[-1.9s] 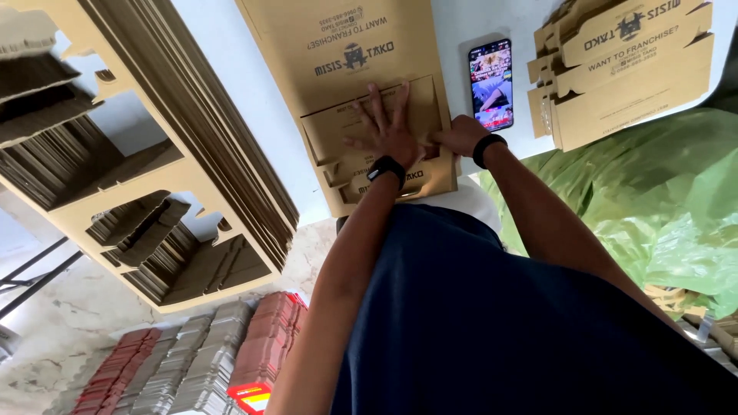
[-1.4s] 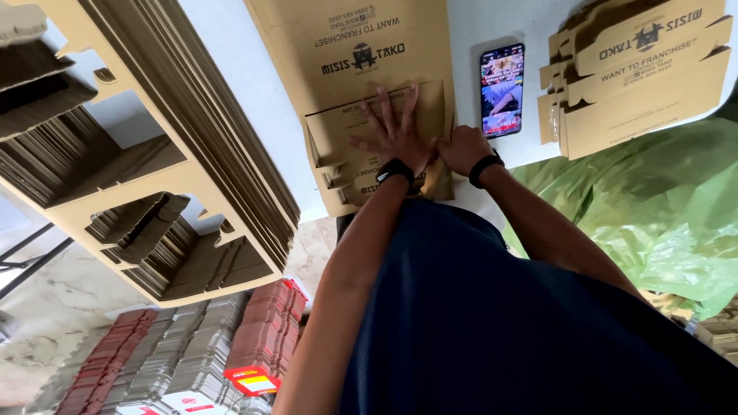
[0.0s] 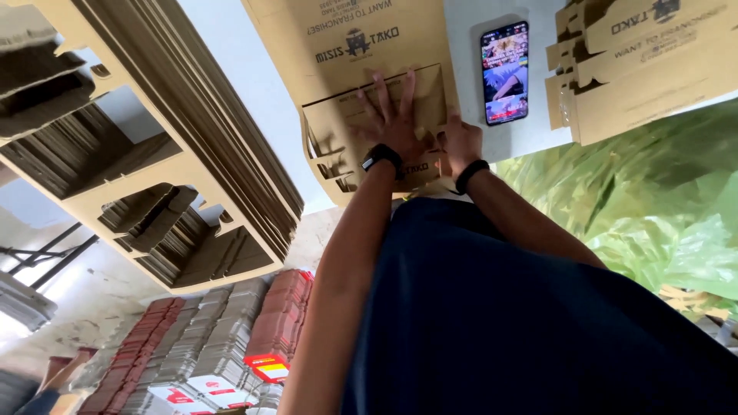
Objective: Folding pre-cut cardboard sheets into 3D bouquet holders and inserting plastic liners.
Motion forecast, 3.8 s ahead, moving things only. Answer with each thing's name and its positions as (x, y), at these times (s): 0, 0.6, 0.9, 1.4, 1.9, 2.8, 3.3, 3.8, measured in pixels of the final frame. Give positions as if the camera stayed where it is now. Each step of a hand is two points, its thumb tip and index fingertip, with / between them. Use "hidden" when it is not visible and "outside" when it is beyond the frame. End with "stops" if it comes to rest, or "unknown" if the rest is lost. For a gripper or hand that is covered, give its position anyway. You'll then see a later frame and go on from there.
bundle of large die-cut cardboard sheets: (360, 52) (354, 38) (357, 39) (356, 51) (349, 85) (381, 111) (391, 108) (373, 91)
bunch of small printed cardboard box blanks: (378, 136) (381, 127) (381, 136) (385, 145) (386, 184) (409, 191) (411, 196) (541, 258)
left hand: (436, 137)/(410, 73) (436, 138)/(410, 71) (435, 141)/(410, 74) (427, 175)/(421, 139) (402, 190)/(396, 177) (404, 195)/(401, 179) (400, 187)/(398, 173) (402, 178)/(396, 167)
right hand: (453, 109)/(445, 134) (454, 96)/(452, 113) (458, 90)/(454, 89) (445, 120)/(443, 111) (472, 156)/(475, 154) (394, 179)/(414, 176) (412, 183)/(415, 180) (551, 248)/(561, 238)

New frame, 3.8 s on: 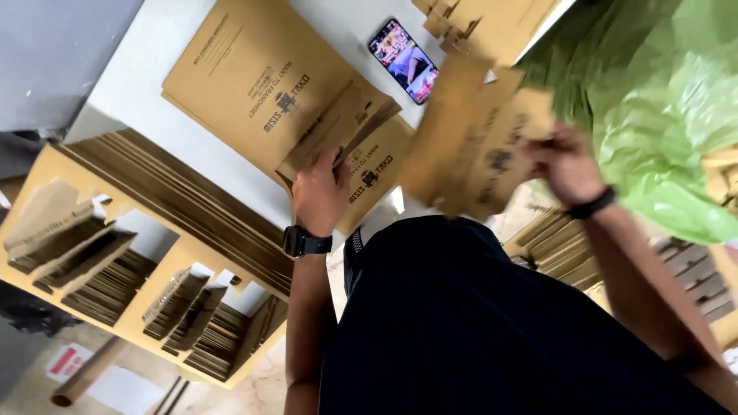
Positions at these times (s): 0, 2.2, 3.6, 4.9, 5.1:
bundle of large die-cut cardboard sheets: (283, 104) hidden (373, 80) (300, 153) (329, 144)
bunch of small printed cardboard box blanks: (479, 138) outside stops
right hand: (515, 145)/(518, 132) (442, 193)/(435, 165) (445, 117)/(445, 104) (422, 174)/(430, 161) (473, 169)/(481, 130)

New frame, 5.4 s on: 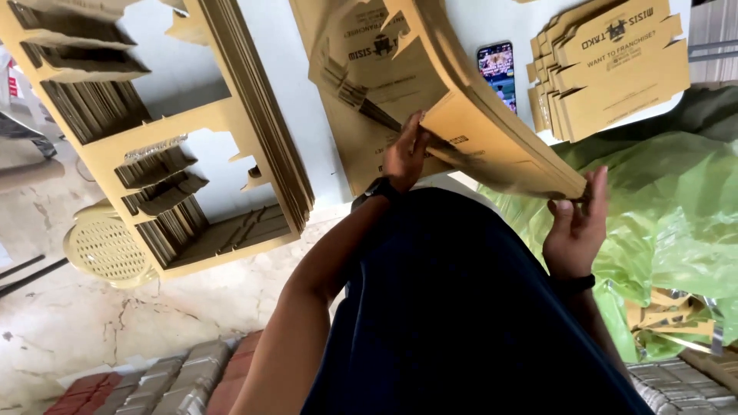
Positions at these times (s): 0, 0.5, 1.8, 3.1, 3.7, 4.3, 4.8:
bundle of large die-cut cardboard sheets: (450, 104) (428, 110) (451, 89) (394, 85) (398, 94) (392, 93) (386, 90)
left hand: (424, 135)/(421, 110) (422, 146)/(416, 120) (423, 103)/(418, 94) (355, 154)/(341, 147) (363, 175)/(352, 171) (358, 173)/(345, 174) (378, 175)/(357, 173)
right hand: (567, 201)/(602, 174) (562, 216)/(581, 195) (546, 172)/(561, 165) (451, 148)/(451, 141) (456, 152)/(467, 138) (356, 180)/(366, 171) (364, 160)/(372, 167)

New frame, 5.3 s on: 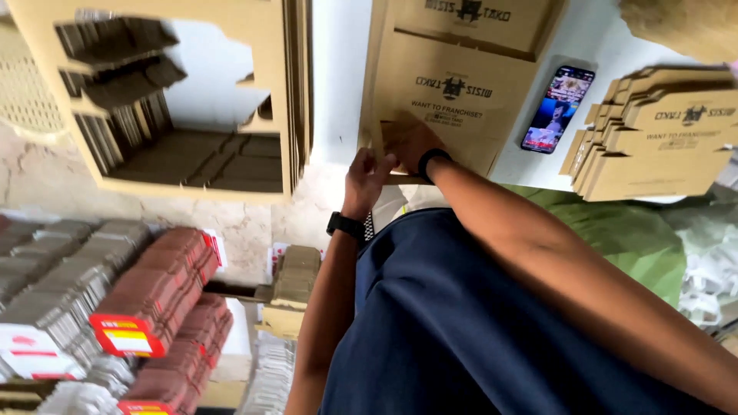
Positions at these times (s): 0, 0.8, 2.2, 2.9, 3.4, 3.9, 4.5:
bundle of large die-cut cardboard sheets: (458, 63) (453, 94) (451, 86) (450, 85) (441, 95) (448, 91) (476, 96)
left hand: (393, 158)/(380, 164) (371, 170)/(390, 166) (437, 175)/(430, 173) (442, 174)/(438, 178) (420, 193)/(414, 196) (447, 189)/(491, 153) (451, 190)/(493, 156)
right hand: (393, 140)/(394, 143) (417, 176)/(440, 187) (412, 169)/(439, 185) (419, 168)/(438, 185) (495, 166)/(493, 197) (460, 195)/(450, 218) (491, 209)/(462, 226)

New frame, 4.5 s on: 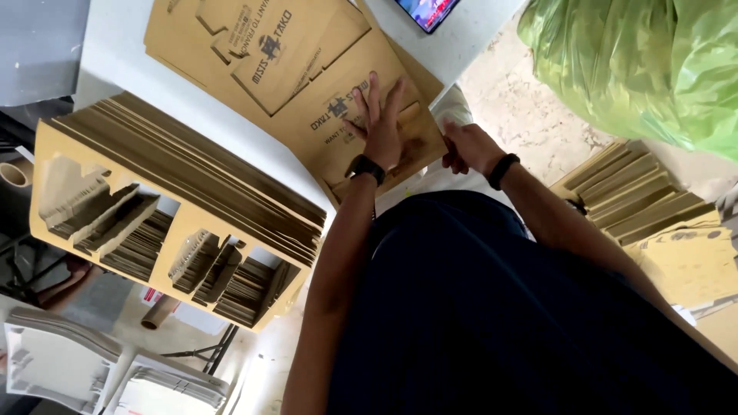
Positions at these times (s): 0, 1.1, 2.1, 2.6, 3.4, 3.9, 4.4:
left hand: (409, 142)/(404, 81) (427, 149)/(414, 155) (403, 135)/(412, 146) (405, 133)/(411, 141) (303, 146)/(285, 144) (283, 148)/(278, 152) (298, 142)/(300, 151)
right hand: (443, 119)/(443, 157) (445, 135)/(443, 146) (441, 131)/(441, 143) (440, 133)/(439, 144) (436, 148)/(446, 149) (438, 150)/(449, 147) (373, 124)/(386, 126)

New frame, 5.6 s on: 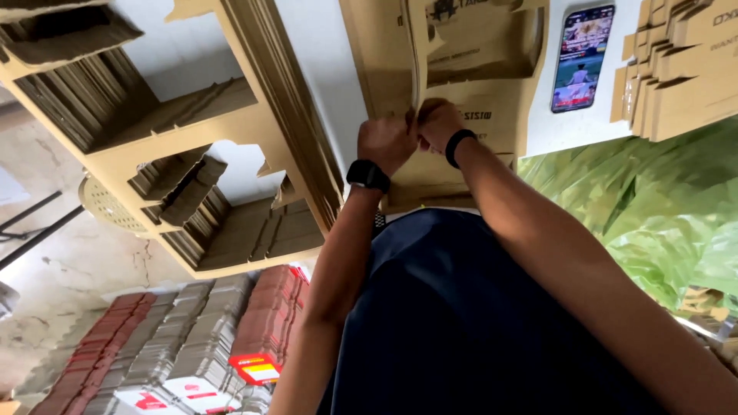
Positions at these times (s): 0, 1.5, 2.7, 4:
bundle of large die-cut cardboard sheets: (473, 86) (450, 92) (452, 99) (446, 96)
left hand: (417, 112)/(401, 135) (383, 143)/(376, 137) (405, 157)/(383, 145) (390, 156)/(378, 158)
right hand: (416, 129)/(417, 146) (408, 132)/(414, 149) (409, 152)/(417, 164) (411, 181)/(419, 196)

